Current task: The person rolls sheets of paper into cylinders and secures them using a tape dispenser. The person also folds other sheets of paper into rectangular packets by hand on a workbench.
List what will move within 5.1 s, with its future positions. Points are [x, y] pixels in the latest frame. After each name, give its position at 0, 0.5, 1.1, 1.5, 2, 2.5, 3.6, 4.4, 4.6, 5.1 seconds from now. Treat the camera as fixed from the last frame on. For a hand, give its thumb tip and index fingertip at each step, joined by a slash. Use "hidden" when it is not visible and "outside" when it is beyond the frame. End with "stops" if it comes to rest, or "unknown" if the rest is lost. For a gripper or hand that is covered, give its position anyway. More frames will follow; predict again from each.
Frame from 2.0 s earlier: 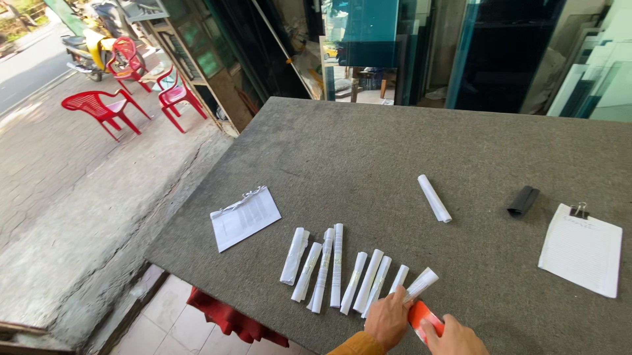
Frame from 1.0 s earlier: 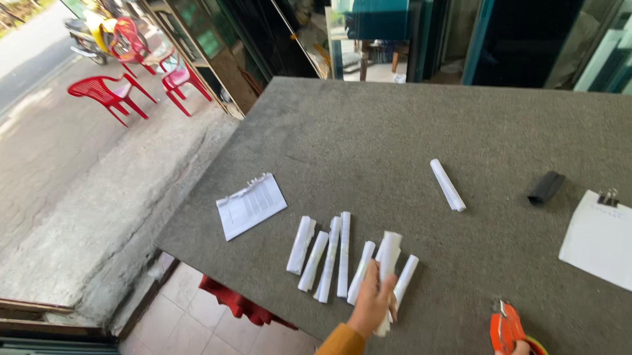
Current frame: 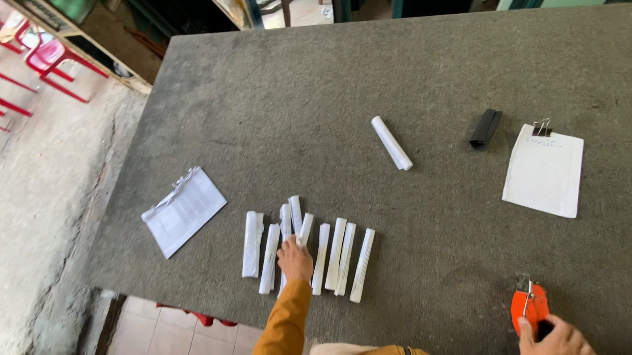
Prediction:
orange tape dispenser: [530, 311] [534, 315] [539, 320] stops
white paper roll: [391, 143] [390, 144] [406, 223] [416, 264] [403, 281] [406, 289] [410, 319] [412, 304] [415, 270] [417, 279]
left hand: [303, 246]/[296, 237] [366, 274]/[371, 259] [399, 242]/[398, 231] [414, 282]/[405, 271] [400, 294]/[402, 288] [402, 307]/[401, 306] [400, 336]/[402, 327] [412, 298]/[415, 295] [409, 281]/[413, 287] [407, 300]/[406, 296]
right hand: [522, 319]/[545, 324] [396, 157]/[407, 146] [403, 237]/[404, 234] [406, 283]/[401, 284] [426, 292]/[421, 283] [430, 306]/[423, 302] [434, 341]/[424, 329] [429, 316]/[420, 298] [426, 283]/[425, 272] [431, 302]/[430, 293]

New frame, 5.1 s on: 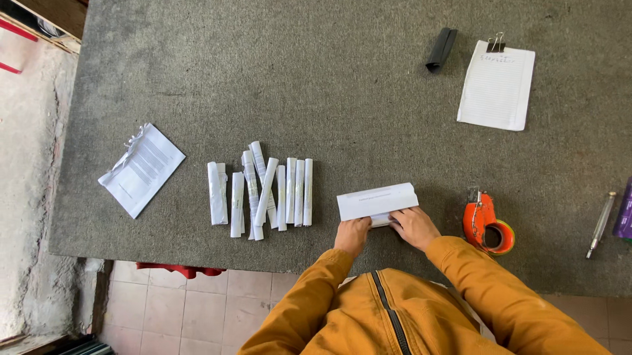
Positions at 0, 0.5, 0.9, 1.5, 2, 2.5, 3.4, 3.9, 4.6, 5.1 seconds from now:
left hand: [369, 225]/[368, 222] [368, 236]/[372, 225] [371, 231]/[370, 222] [370, 230]/[371, 227] [366, 230]/[370, 225] [369, 226]/[367, 220] [367, 221]/[361, 212] [358, 223]/[362, 217] [364, 223]/[368, 215] [359, 217]/[362, 213]
right hand: [391, 223]/[390, 215] [391, 233]/[389, 224] [390, 230]/[386, 222] [390, 233]/[388, 226] [385, 234]/[378, 222] [384, 225]/[382, 221] [375, 218]/[373, 212] [377, 216]/[380, 218] [377, 217]/[373, 212] [379, 218]/[371, 205]

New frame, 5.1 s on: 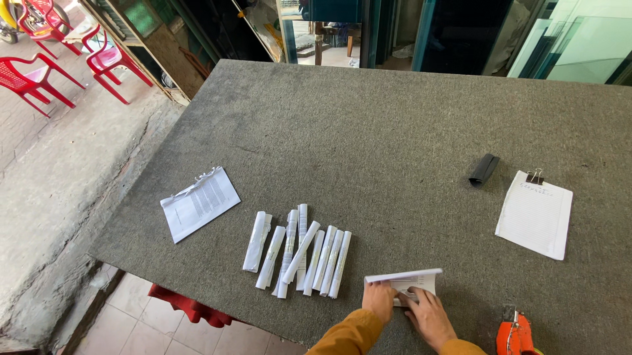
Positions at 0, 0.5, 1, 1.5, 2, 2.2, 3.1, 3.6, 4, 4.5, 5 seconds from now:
white paper roll: [403, 284] [403, 288] [397, 311] [396, 301] [395, 293] [395, 291] [394, 287] [392, 286] [389, 283] [391, 279] [401, 324]
left hand: [386, 305]/[390, 301] [386, 315]/[395, 295] [384, 326]/[391, 320] [381, 318]/[389, 312] [381, 309]/[386, 306] [385, 304]/[388, 299] [380, 301]/[387, 289] [386, 298]/[387, 291] [381, 296]/[389, 282] [384, 286]/[382, 276] [409, 326]/[395, 323]
right hand: [407, 311]/[401, 295] [407, 302]/[402, 298] [401, 327]/[392, 314] [400, 314]/[395, 302] [400, 306]/[395, 304] [399, 304]/[397, 301] [403, 303]/[400, 294] [399, 298]/[397, 291] [397, 288]/[394, 280] [403, 287]/[398, 274] [409, 323]/[413, 324]

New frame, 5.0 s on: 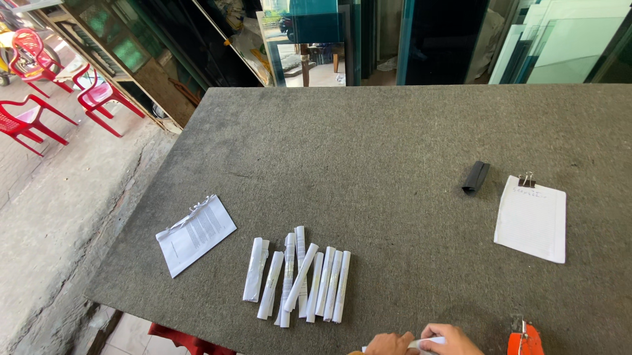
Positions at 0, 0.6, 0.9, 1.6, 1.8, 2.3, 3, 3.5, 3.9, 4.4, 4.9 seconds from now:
orange tape dispenser: [524, 340] [524, 340] [525, 348] [445, 338] [446, 345] outside outside outside outside outside outside
white paper roll: [412, 346] [391, 326] [364, 332] [398, 315] [398, 317] [413, 315] [359, 288] [423, 330] [412, 329] [413, 328] [411, 312]
left hand: [420, 348]/[406, 344] [389, 333]/[390, 342] [361, 328]/[372, 335] [392, 335]/[401, 312] [394, 339]/[402, 314] [402, 342]/[411, 314] [361, 311]/[356, 281] [415, 354]/[417, 314] [408, 354]/[424, 321] outside/[424, 329] [412, 339]/[417, 325]
right hand: [419, 344]/[423, 344] [484, 338]/[505, 334] [503, 354]/outside [458, 346]/[450, 339] outside outside outside outside outside/[501, 346] outside/[491, 340] outside/[500, 338]

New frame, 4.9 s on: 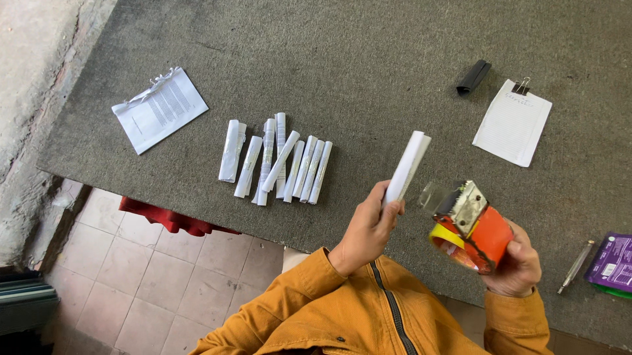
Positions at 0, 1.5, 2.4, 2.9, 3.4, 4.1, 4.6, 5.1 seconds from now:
orange tape dispenser: [474, 230] [449, 236] [426, 233] [413, 232] [409, 234] [417, 240] [426, 244] [429, 244]
white paper roll: [400, 180] [412, 193] [375, 203] [373, 202] [369, 213] [371, 213] [351, 202] [360, 206]
left hand: [397, 203]/[403, 193] [401, 205]/[406, 212] [373, 198]/[375, 202] [367, 202]/[376, 201] [369, 207]/[372, 216] [368, 204]/[376, 211] [351, 192]/[357, 197] [365, 203]/[362, 207]
right hand: [507, 247]/[472, 210] [479, 250]/[467, 241] [441, 240]/[448, 244] [424, 238]/[432, 240] [421, 239]/[432, 246] [426, 247]/[439, 255] [439, 250]/[459, 262] [440, 246]/[462, 258]

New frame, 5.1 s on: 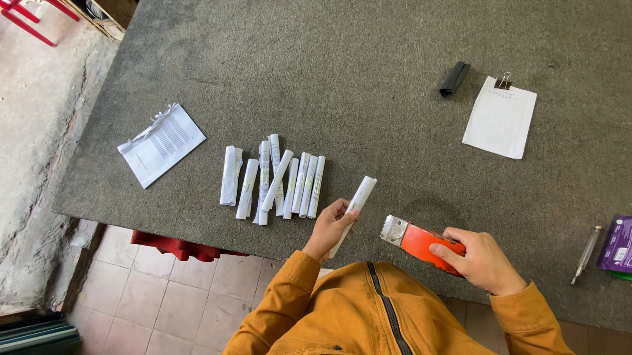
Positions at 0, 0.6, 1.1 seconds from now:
orange tape dispenser: [423, 245] [395, 238] [391, 213]
white paper roll: [352, 214] [356, 211] [383, 202]
left hand: [356, 211]/[354, 215] [361, 217]/[353, 223] [377, 208]/[372, 207]
right hand: [433, 246]/[456, 255] [397, 238]/[424, 251] [383, 216]/[392, 217]

